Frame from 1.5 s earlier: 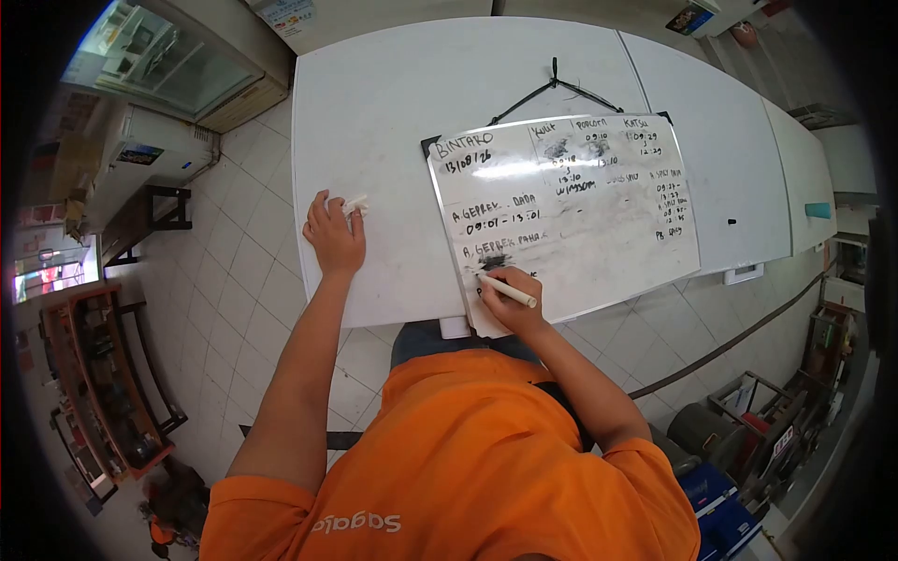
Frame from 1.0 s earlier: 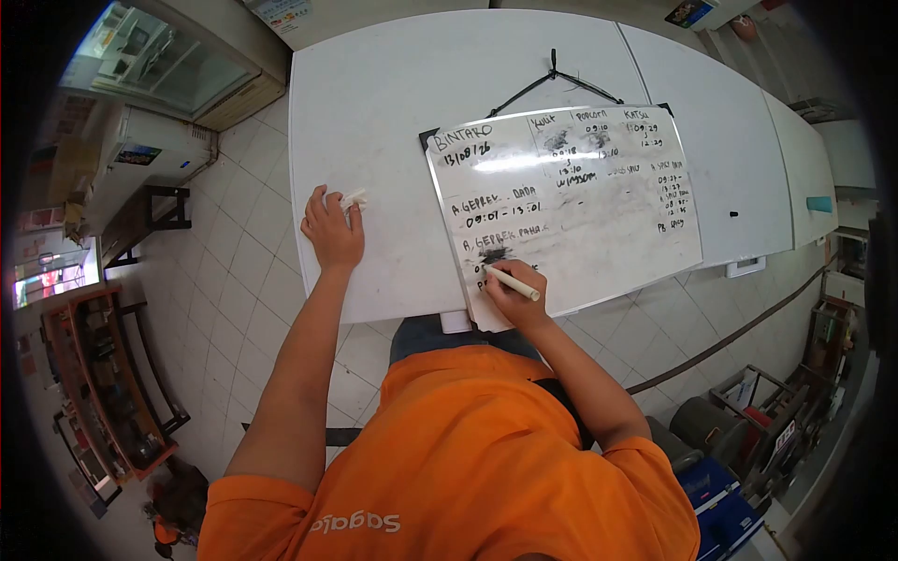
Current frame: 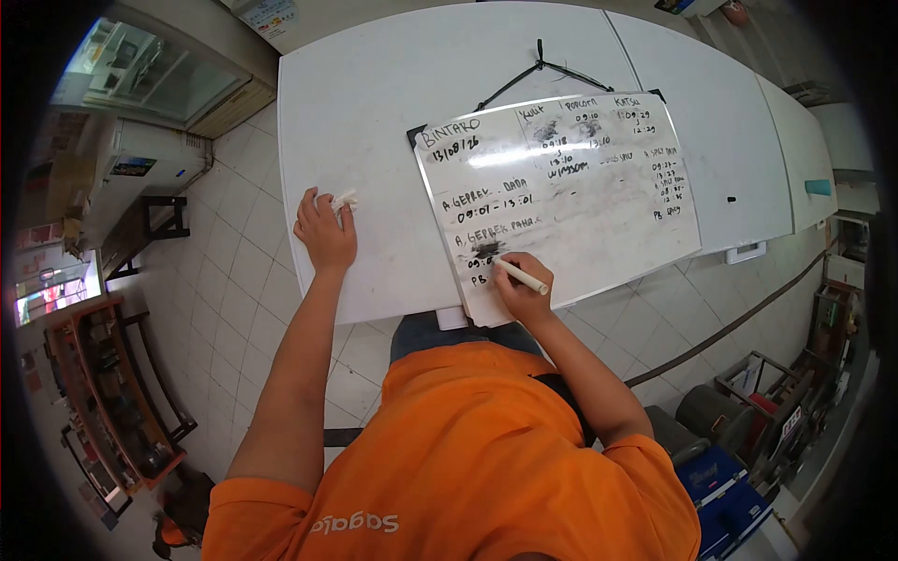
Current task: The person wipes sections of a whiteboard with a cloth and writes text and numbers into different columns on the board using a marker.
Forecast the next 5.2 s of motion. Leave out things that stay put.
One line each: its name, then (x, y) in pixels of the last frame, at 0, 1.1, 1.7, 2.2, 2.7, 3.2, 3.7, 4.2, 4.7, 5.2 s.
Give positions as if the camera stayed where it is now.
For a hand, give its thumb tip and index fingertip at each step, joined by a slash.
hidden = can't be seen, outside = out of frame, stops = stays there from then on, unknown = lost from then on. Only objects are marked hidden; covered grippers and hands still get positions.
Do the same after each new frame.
white marker pen: (521, 276) (543, 271) (555, 269) (562, 270) (611, 301) (620, 345) (604, 204) (595, 197) (603, 194) (613, 194)
crumpled white wiping cloth: (342, 201) (343, 200) (343, 200) (345, 208) (347, 216) (375, 228) (366, 178) stops
right hand: (497, 265)/(503, 263) (521, 259)/(526, 257) (532, 255)/(538, 253) (541, 253)/(545, 252) (587, 281)/(587, 277) (602, 324)/(606, 312) (583, 192)/(585, 186) (571, 189)/(572, 186) (579, 185)/(579, 185) (589, 183)/(590, 182)

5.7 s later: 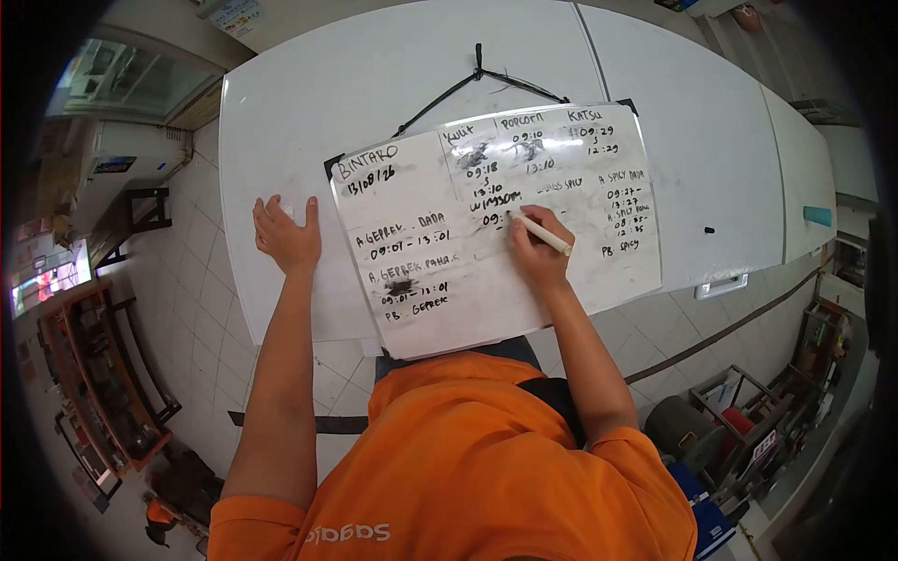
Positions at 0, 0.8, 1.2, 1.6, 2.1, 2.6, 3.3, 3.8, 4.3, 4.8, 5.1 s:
white marker pen: (543, 233) (543, 233) (542, 235) (549, 236) (556, 240) (541, 251) (538, 256) (528, 269) (535, 267) (544, 268) (533, 267)
right hand: (517, 219)/(522, 213) (518, 222)/(523, 217) (516, 223)/(520, 219) (522, 222)/(527, 219) (524, 226)/(528, 222) (514, 240)/(519, 234) (513, 249)/(516, 242) (504, 258)/(508, 250) stops

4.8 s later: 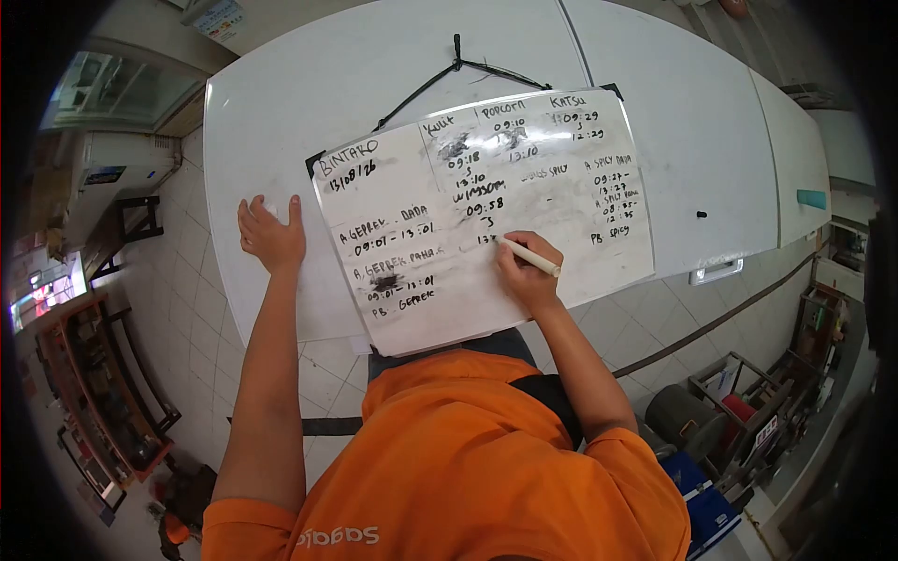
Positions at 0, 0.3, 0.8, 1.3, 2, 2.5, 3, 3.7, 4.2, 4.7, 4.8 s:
white marker pen: (530, 257) (520, 256) (533, 256) (538, 253) (564, 245) (581, 206) (575, 209) (584, 209) (590, 207) stops
right hand: (502, 246)/(506, 241) (495, 247)/(500, 242) (505, 244)/(510, 238) (512, 241)/(517, 236) (536, 226)/(541, 222) (556, 192)/(559, 188) (549, 196)/(553, 191) (559, 193)/(561, 191) (566, 191)/(568, 188) stops

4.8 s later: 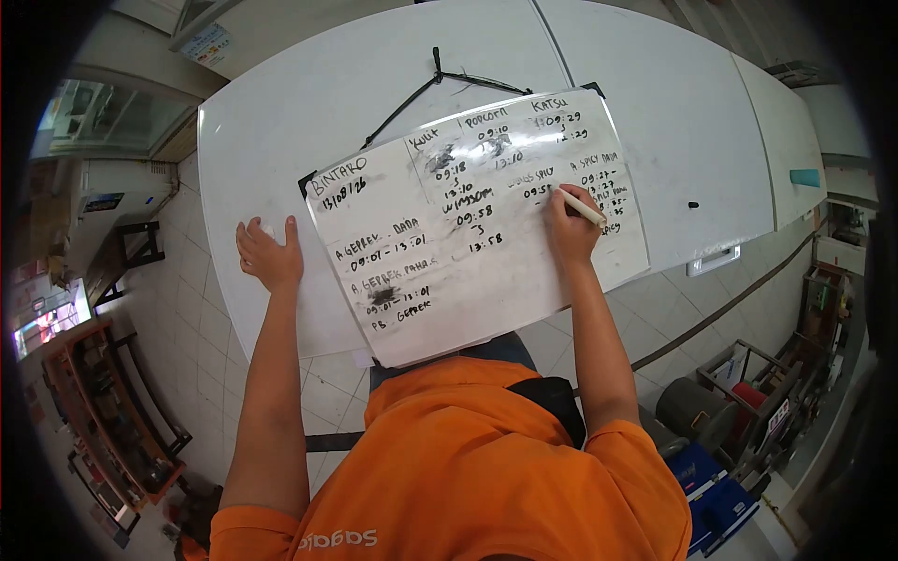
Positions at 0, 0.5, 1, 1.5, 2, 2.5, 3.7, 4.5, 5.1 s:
white marker pen: (581, 208) (584, 222) (576, 231) (577, 242) (579, 241) (584, 243) (612, 268) (631, 444) (690, 224)
crumpled white wiping cloth: (268, 229) (268, 228) (267, 229) (268, 229) (269, 229) hidden (268, 231) (254, 281) (282, 270)
right hand: (557, 192)/(560, 190) (556, 205)/(559, 203) (548, 217)/(550, 215) (551, 230)/(554, 227) (554, 228)/(556, 225) (561, 227)/(562, 226) (592, 246)/(593, 243) (638, 420)/(639, 409) (692, 209)/(690, 207)

